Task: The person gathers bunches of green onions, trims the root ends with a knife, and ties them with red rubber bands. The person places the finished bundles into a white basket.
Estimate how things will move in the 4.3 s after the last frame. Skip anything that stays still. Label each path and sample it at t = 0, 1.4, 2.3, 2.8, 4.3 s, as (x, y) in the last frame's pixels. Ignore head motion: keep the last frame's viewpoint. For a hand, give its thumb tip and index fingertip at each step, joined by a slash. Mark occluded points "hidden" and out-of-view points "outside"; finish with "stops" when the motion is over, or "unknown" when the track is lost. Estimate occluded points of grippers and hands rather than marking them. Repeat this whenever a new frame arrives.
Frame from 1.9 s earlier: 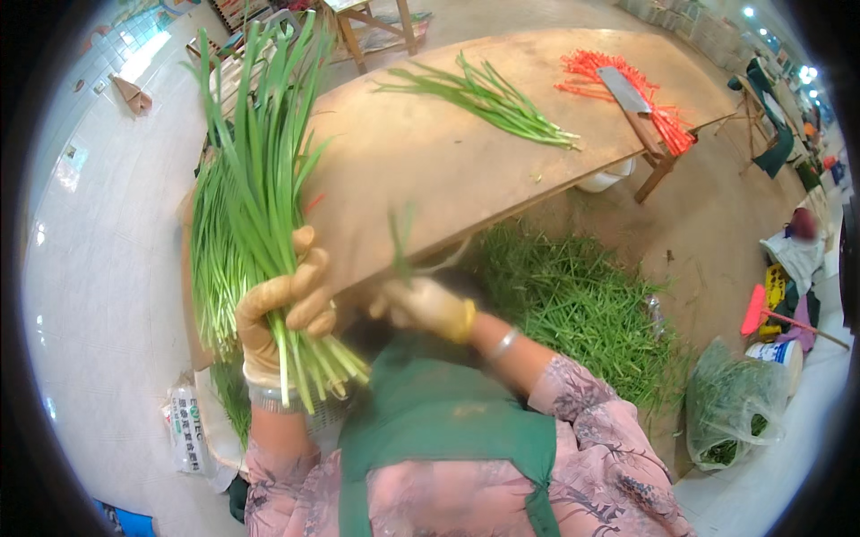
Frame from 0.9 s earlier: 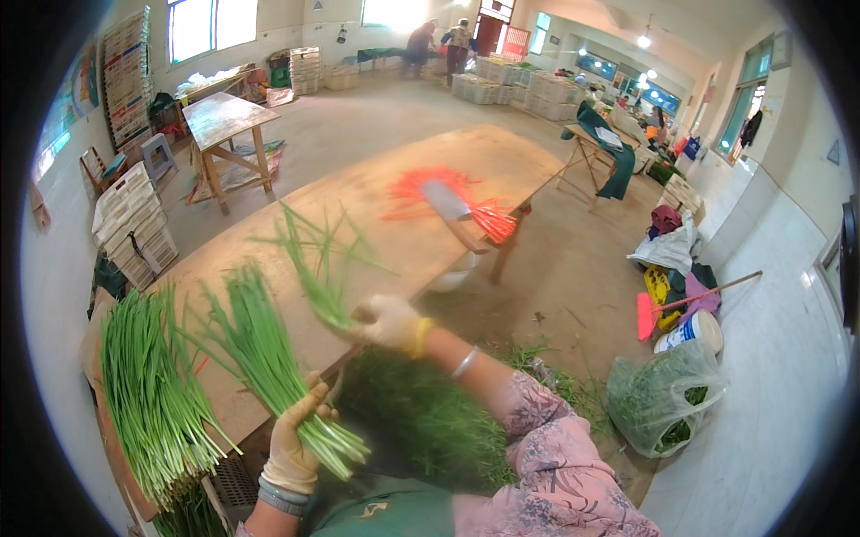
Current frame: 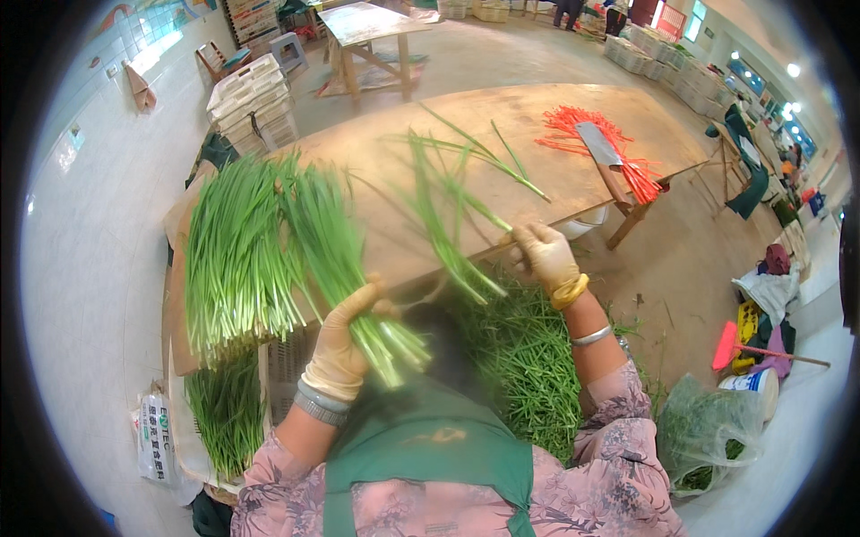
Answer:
small bunch of green onions: (339, 268) (340, 276) (350, 277) (350, 279) (371, 267)
few loose green onion stalks: (450, 222) (435, 222) (404, 244) (403, 243) (443, 281)
left hand: (366, 290)/(372, 276) (373, 295)/(379, 281) (388, 297)/(392, 280) (383, 303)/(389, 285) (417, 301)/(423, 292)
right hand: (517, 226)/(506, 240) (472, 264)/(478, 266) (474, 367)/(478, 358) (444, 293)/(445, 295) (459, 315)/(466, 310)

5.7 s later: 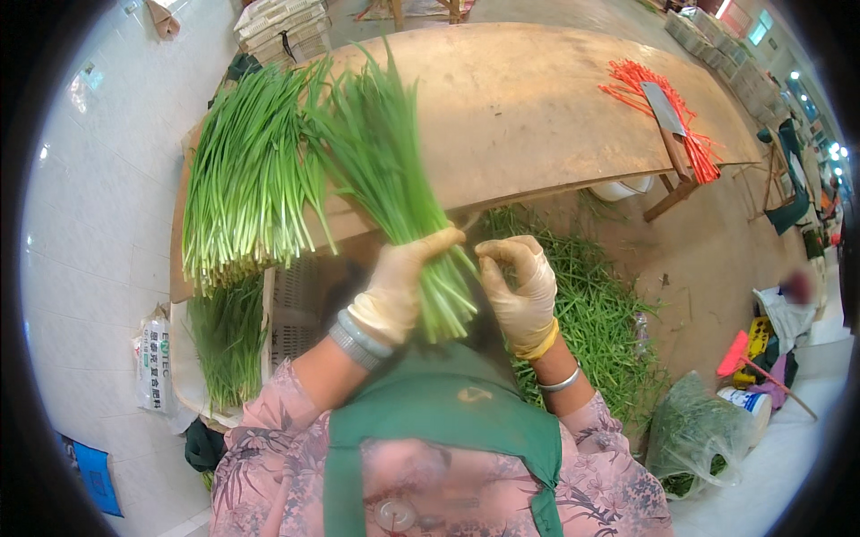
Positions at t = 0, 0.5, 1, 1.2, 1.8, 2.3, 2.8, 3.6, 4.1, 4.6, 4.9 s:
small bunch of green onions: (400, 199) (407, 200) (407, 203) (404, 200) (433, 223) outside (450, 2) (223, 151) hidden hidden hidden
left hand: (451, 235)/(452, 231) (452, 232)/(456, 230) (448, 231)/(454, 223) (441, 231)/(446, 218) (462, 287)/(469, 270) (475, 183)/(480, 128) (451, 169)/(455, 157) (247, 205)/(250, 188) (261, 214)/(278, 201) (266, 220)/(284, 206) (261, 217)/(284, 205)
right hand: (482, 264)/(486, 250) (458, 266)/(459, 255) (518, 295)/(521, 268) (464, 268)/(463, 256) (445, 286)/(437, 274) outside (374, 73)/(382, 38) (243, 121)/(250, 130) (288, 156)/(287, 154) (257, 310)/(254, 304) (264, 260)/(254, 242)

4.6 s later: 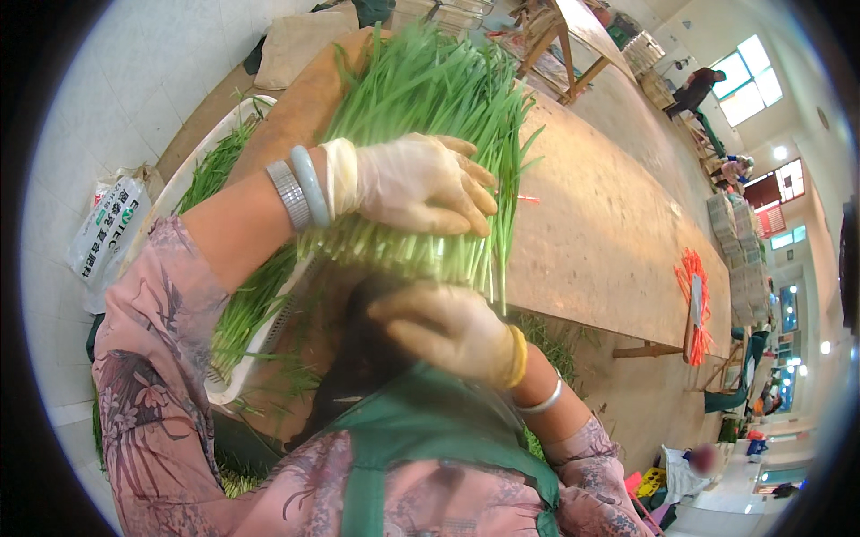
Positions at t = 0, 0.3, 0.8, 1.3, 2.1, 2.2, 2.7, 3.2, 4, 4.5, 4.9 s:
red tie band: (528, 199) (528, 199) (528, 199) (528, 199) (528, 199) (528, 199) (490, 190) (508, 215) (529, 178) (518, 172) (521, 173)
left hand: (457, 234)/(481, 233) (461, 231)/(479, 231) (460, 231)/(483, 228) (493, 238)/(522, 236) (478, 247)/(481, 241) (476, 247)/(477, 241) (473, 238)/(468, 228) (497, 225)/(498, 205) (524, 188)/(532, 181) (294, 134)/(306, 130) (315, 155)/(317, 140)
right hand: (396, 328)/(384, 313) (439, 279)/(447, 257) (466, 381)/(461, 332) (484, 290)/(495, 291) (423, 324)/(420, 323) (431, 341)/(425, 340) (526, 206)/(522, 201) (528, 224)/(533, 219) (495, 187)/(490, 177) (503, 190)/(502, 185) (507, 193)/(504, 188)

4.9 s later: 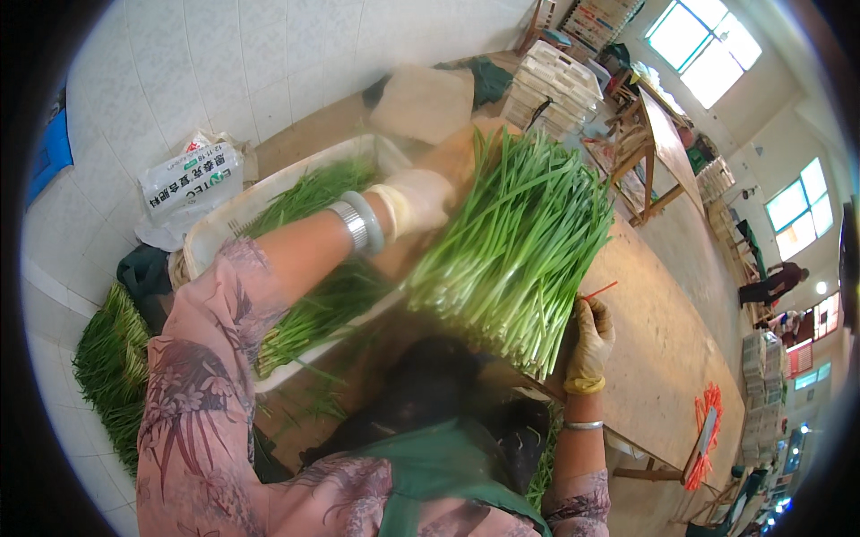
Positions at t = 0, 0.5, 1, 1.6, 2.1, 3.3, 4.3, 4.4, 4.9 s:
large bundle of green onions: (517, 248) (517, 248) (525, 257) (516, 260) (501, 257) (507, 288) (500, 290) stops
red tie band: (597, 291) (599, 292) (603, 297) (488, 236) (467, 228) (462, 267) stops
left hand: (439, 221)/(442, 208) (447, 217)/(446, 210) (477, 204)/(480, 206) (478, 240)/(481, 224) (470, 229)/(487, 227) (459, 246)/(470, 238) (465, 263)/(471, 233) (466, 264)/(472, 231) (460, 263)/(472, 226)
right hand: (580, 305)/(579, 300) (579, 304)/(578, 299) (580, 303)/(580, 297) (509, 251)/(505, 241) (478, 226)/(480, 224) (479, 272)/(484, 267) (478, 266)/(481, 262) stops

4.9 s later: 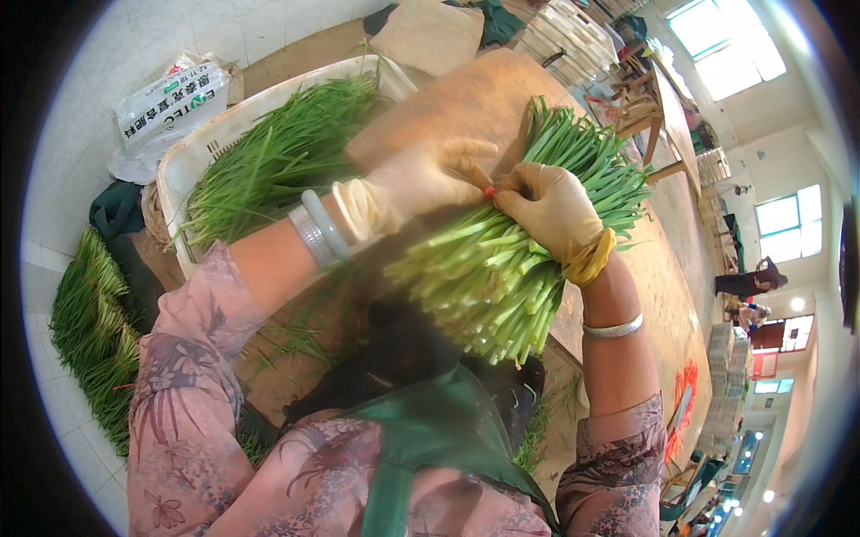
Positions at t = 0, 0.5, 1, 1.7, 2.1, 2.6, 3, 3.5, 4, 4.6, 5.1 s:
large bundle of green onions: (521, 228) (525, 225) (525, 222) (578, 205) (568, 174) (550, 188) (563, 187) (655, 173) (660, 184) (678, 187) (673, 198)
red tie band: (488, 191) (517, 181) (503, 176) (562, 154) (520, 152) (507, 210) (528, 236) (565, 243) (601, 249) (621, 255) (605, 219)
left hand: (482, 194)/(496, 155) (505, 182)/(527, 157) (498, 185)/(505, 153) (525, 270)/(533, 189) (484, 220)/(518, 101) (483, 221)/(510, 117) (522, 237)/(538, 129) (610, 200)/(676, 89) (601, 272)/(634, 213) (633, 279)/(652, 231) (603, 243)/(648, 182)
right hand: (501, 196)/(502, 193) (507, 197)/(508, 190) (512, 180)/(503, 175) (557, 172)/(556, 161) (521, 158)/(526, 149) (507, 253)/(506, 245) (566, 240)/(541, 236) (624, 203)/(605, 181) (592, 248)/(622, 207) (594, 252)/(627, 204) (599, 218)/(586, 193)

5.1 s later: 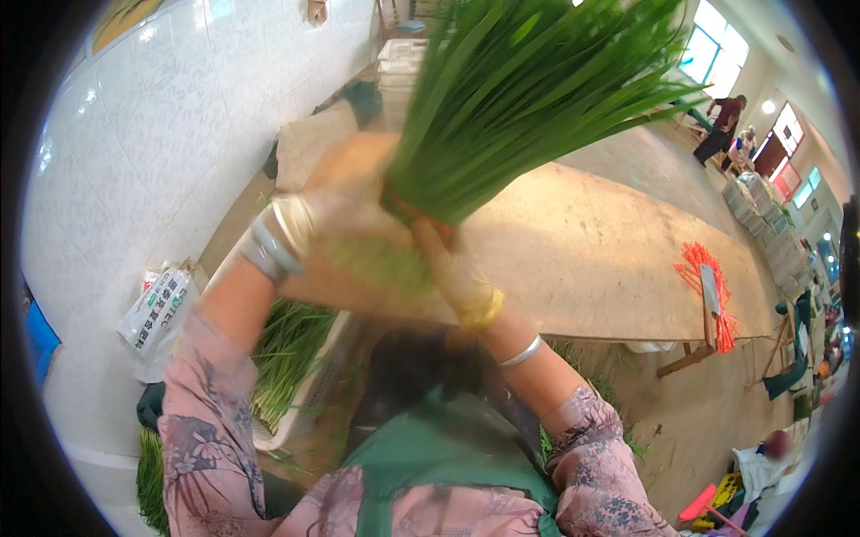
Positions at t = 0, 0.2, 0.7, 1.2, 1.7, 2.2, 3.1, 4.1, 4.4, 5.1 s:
large bundle of green onions: (464, 154) (426, 219) (434, 220) (415, 216) (426, 217) (207, 275) outside hidden hidden hidden
red tie band: (419, 219) (384, 232) (400, 240) (415, 248) (428, 255) (225, 298) outside hidden hidden hidden
left hand: (410, 240)/(429, 166) (364, 253)/(388, 191) (387, 296)/(383, 199) (361, 254)/(353, 208) (390, 261)/(400, 176) (230, 331)/(157, 275) outside (239, 433)/(217, 410) (255, 403)/(224, 357) (252, 387)/(225, 355)
right hand: (410, 223)/(412, 208) (380, 257)/(383, 278) (401, 258)/(396, 268) (369, 239)/(364, 255) (428, 336)/(420, 363) (461, 352)/(461, 371) (474, 336)/(474, 343) (478, 383)/(479, 393) (490, 395)/(492, 402) (457, 385)/(459, 395)

